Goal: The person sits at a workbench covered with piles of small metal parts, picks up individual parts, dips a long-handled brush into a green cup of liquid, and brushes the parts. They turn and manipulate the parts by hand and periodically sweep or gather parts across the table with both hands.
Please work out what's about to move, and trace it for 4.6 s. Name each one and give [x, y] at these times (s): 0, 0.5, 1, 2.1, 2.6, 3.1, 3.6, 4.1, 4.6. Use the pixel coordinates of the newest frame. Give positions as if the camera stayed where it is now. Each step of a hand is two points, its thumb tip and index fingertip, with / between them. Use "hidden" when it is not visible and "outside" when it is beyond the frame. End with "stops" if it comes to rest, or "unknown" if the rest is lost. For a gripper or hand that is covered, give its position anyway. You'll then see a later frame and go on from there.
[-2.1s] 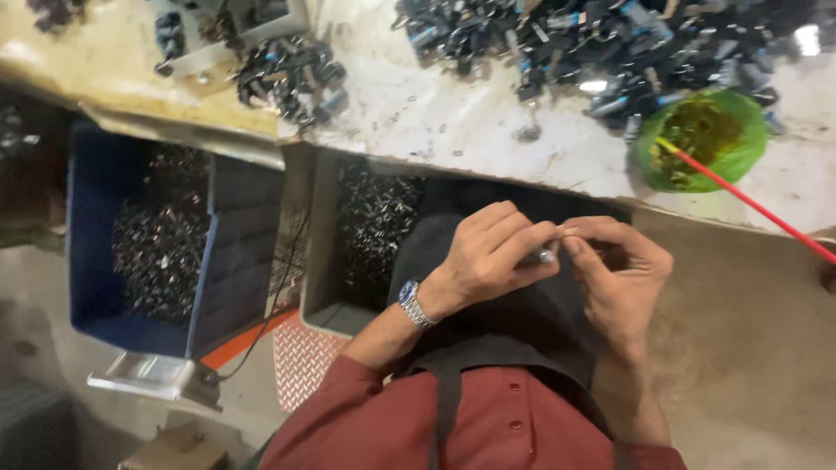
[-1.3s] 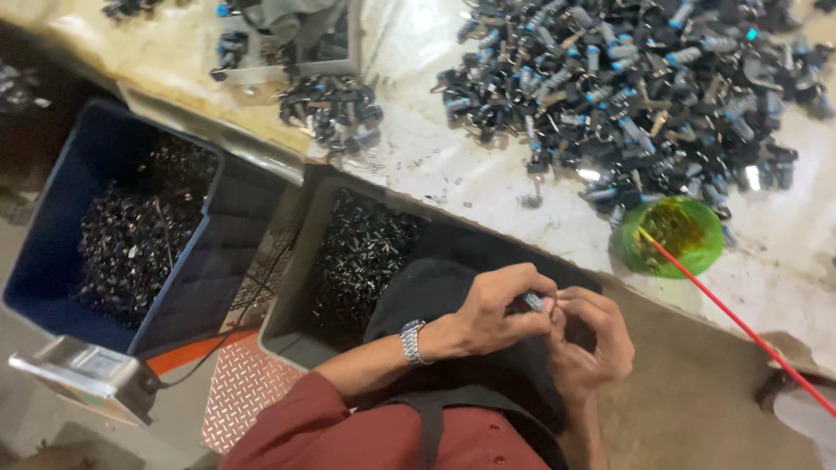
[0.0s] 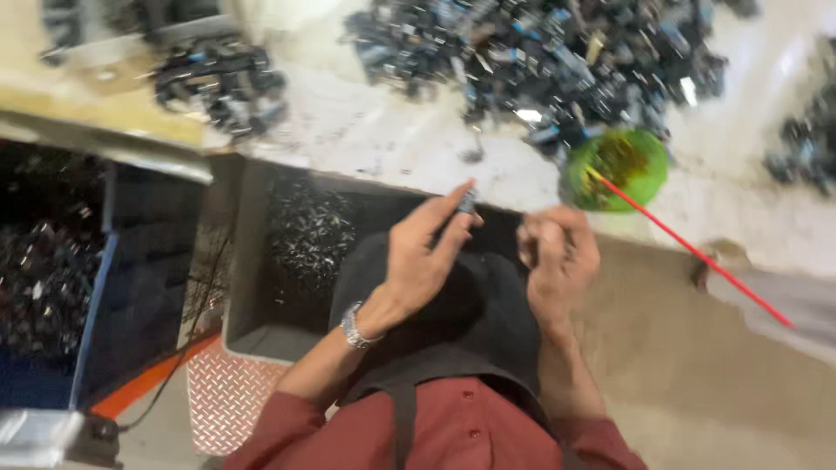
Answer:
grey-blue lock cylinder with keys: [466, 202] [499, 232] [501, 235] [512, 237] [405, 208] [412, 203] [441, 217] [476, 249] [474, 255]
left hand: [464, 219]/[470, 181] [493, 248]/[495, 213] [495, 251]/[497, 218] [493, 254]/[507, 230] [413, 221]/[404, 197] [415, 216]/[404, 185] [440, 222]/[441, 201] [486, 242]/[488, 225] [485, 258]/[485, 242]
right hand: [554, 226]/[542, 232] [522, 238]/[531, 229] [526, 243]/[531, 235] [518, 250]/[527, 244] [503, 220]/[497, 216] [484, 220]/[508, 176] [491, 222]/[499, 183] [505, 239]/[505, 227] [501, 252]/[502, 244]

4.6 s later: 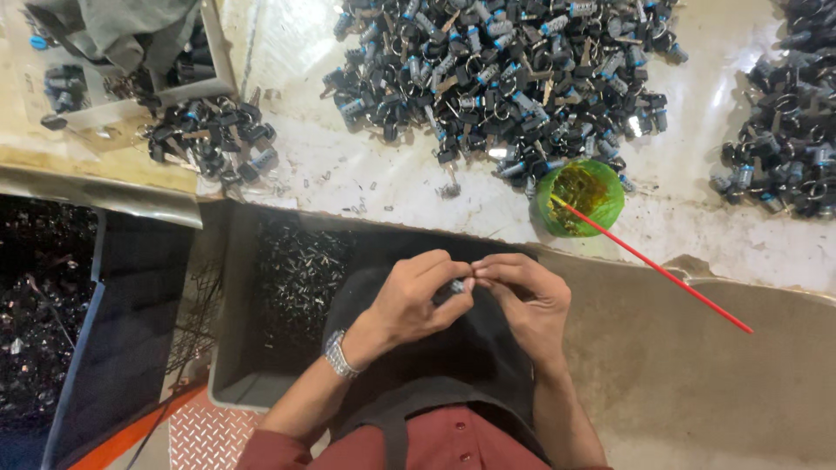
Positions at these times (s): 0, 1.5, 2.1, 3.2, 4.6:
grey-blue lock cylinder with keys: [458, 285] [498, 275] [489, 250] hidden hidden
left hand: [469, 287]/[467, 271] [489, 292]/[490, 264] [485, 266]/[482, 240] [387, 235]/[382, 208] [456, 245]/[449, 224]
right hand: [485, 280]/[485, 273] [505, 281]/[517, 276] [671, 288]/[652, 272] [636, 253]/[629, 248] [498, 263]/[502, 260]

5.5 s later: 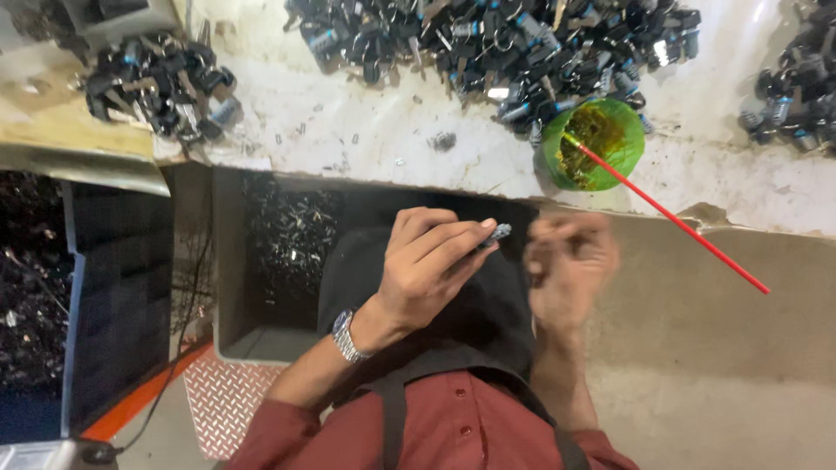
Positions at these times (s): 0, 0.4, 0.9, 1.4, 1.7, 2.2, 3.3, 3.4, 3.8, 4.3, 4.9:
long red-handled brush: [666, 214] [678, 225] [606, 237] [687, 220] [647, 195] [670, 213] [670, 213] [670, 213] [670, 213] [657, 227] [609, 250]
grey-blue lock cylinder with keys: [498, 234] [480, 209] [487, 198] [449, 202] [350, 187] hidden hidden hidden hidden hidden hidden
grey-blue lock cylinder with keys: hidden hidden hidden hidden hidden [322, 82] [476, 210] [476, 212] [484, 210] [471, 215] [486, 201]
left hand: [486, 244]/[486, 222] [474, 227]/[474, 197] [484, 218]/[480, 188] [445, 212]/[435, 185] [356, 160]/[348, 138] [331, 97]/[317, 73] [470, 229]/[467, 195] [472, 232]/[469, 198] [469, 236]/[471, 202] [470, 232]/[466, 201] [482, 220]/[478, 189]
right hand: [554, 221]/[580, 220] [705, 249]/[676, 233] [651, 253]/[629, 239] [728, 243]/[688, 226] [645, 200]/[623, 202] [450, 189]/[464, 142] [495, 206]/[504, 199] [494, 207]/[504, 201] [494, 217]/[506, 209] [662, 225]/[647, 208] [646, 258]/[625, 243]

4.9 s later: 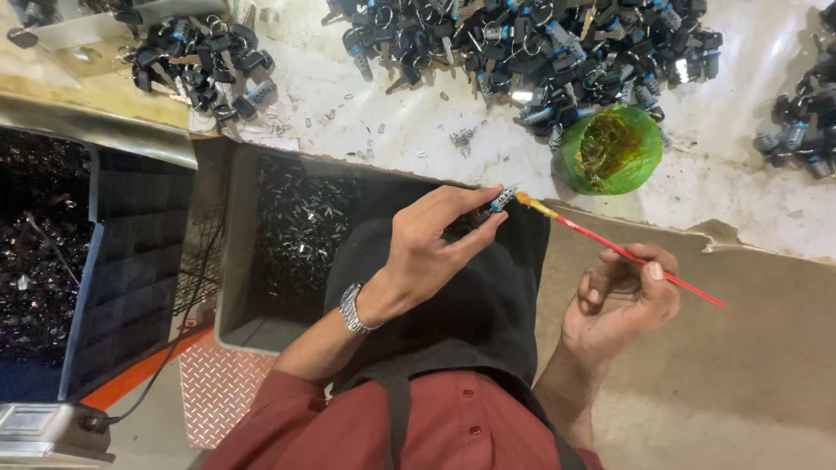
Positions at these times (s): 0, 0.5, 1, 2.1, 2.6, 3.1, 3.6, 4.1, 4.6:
long red-handled brush: [620, 251] [650, 241] [656, 215] [656, 215] [656, 215] [656, 215] [656, 215] [699, 231] [632, 252]
grey-blue lock cylinder with keys: hidden hidden hidden [456, 152] [474, 167] [494, 209] [506, 209] [494, 207] [503, 203]
left hand: [496, 218]/[495, 186] [494, 222]/[492, 191] [392, 135]/[375, 119] [448, 151]/[470, 140] [476, 186]/[471, 148] [492, 229]/[491, 192] [490, 231]/[498, 197] [486, 222]/[490, 192] [498, 220]/[493, 192]
right hand: [655, 269]/[634, 254] [691, 259]/[657, 247] [595, 207]/[587, 209] [502, 160]/[506, 158] [508, 155]/[514, 156] [512, 207]/[521, 200] [511, 219]/[526, 214] [694, 243]/[670, 226] [673, 272]/[646, 260]

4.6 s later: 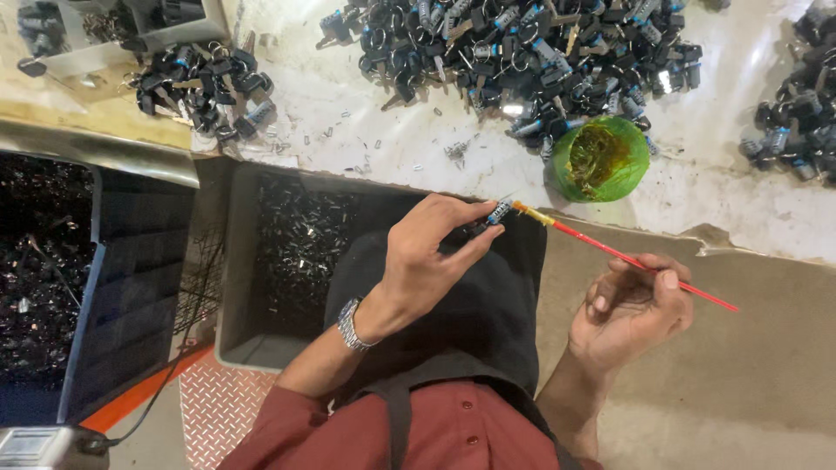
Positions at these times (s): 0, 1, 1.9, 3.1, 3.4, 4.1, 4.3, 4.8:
long red-handled brush: [626, 257] [676, 220] [676, 220] [678, 248] [617, 253] [685, 237] [645, 217] [668, 230]
grey-blue lock cylinder with keys: hidden hidden [481, 213] [478, 211] [491, 209] [412, 202] [351, 232] hidden
black-headed key: hidden hidden [395, 98] [395, 98] [395, 98] [395, 98] [395, 98] [391, 124]
left hand: [494, 230]/[488, 203] [425, 88]/[400, 63] [474, 230]/[472, 200] [472, 226]/[468, 199] [486, 225]/[480, 199] [416, 216]/[407, 197] [371, 210]/[373, 192] [390, 100]/[380, 79]
right hand: [669, 277]/[642, 266] [558, 221]/[553, 219] [523, 244]/[525, 235] [702, 260]/[668, 246] [657, 270]/[635, 257] [722, 270]/[688, 255] [660, 236]/[627, 234] [478, 216]/[484, 191]

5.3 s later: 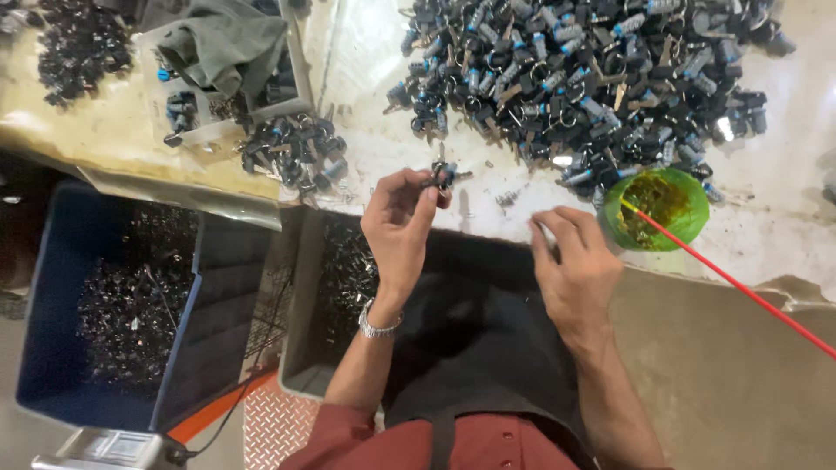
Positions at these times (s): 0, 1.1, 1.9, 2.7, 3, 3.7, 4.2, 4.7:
long red-handled brush: [731, 279] [731, 279] [731, 279] [731, 279] [731, 279] [731, 279] [730, 281] [675, 302]
grey-blue lock cylinder with keys: [445, 175] [515, 258] [549, 285] [476, 251] [483, 245] [540, 278] [531, 277] [544, 257]
black-headed key: [443, 197] [444, 172] stops
left hand: [431, 191]/[425, 176] [499, 270]/[506, 251] [524, 285]/[543, 277] [463, 257]/[470, 237] [484, 264]/[479, 231] [525, 295]/[524, 272] [524, 294]/[521, 266] [538, 274]/[533, 246]
right hand: [523, 228]/[529, 212] [550, 276]/[550, 264] [565, 287]/[575, 279] [494, 264]/[498, 217] [523, 264]/[523, 250] [550, 285]/[561, 280] [718, 287]/[719, 281] [736, 324]/[711, 310]

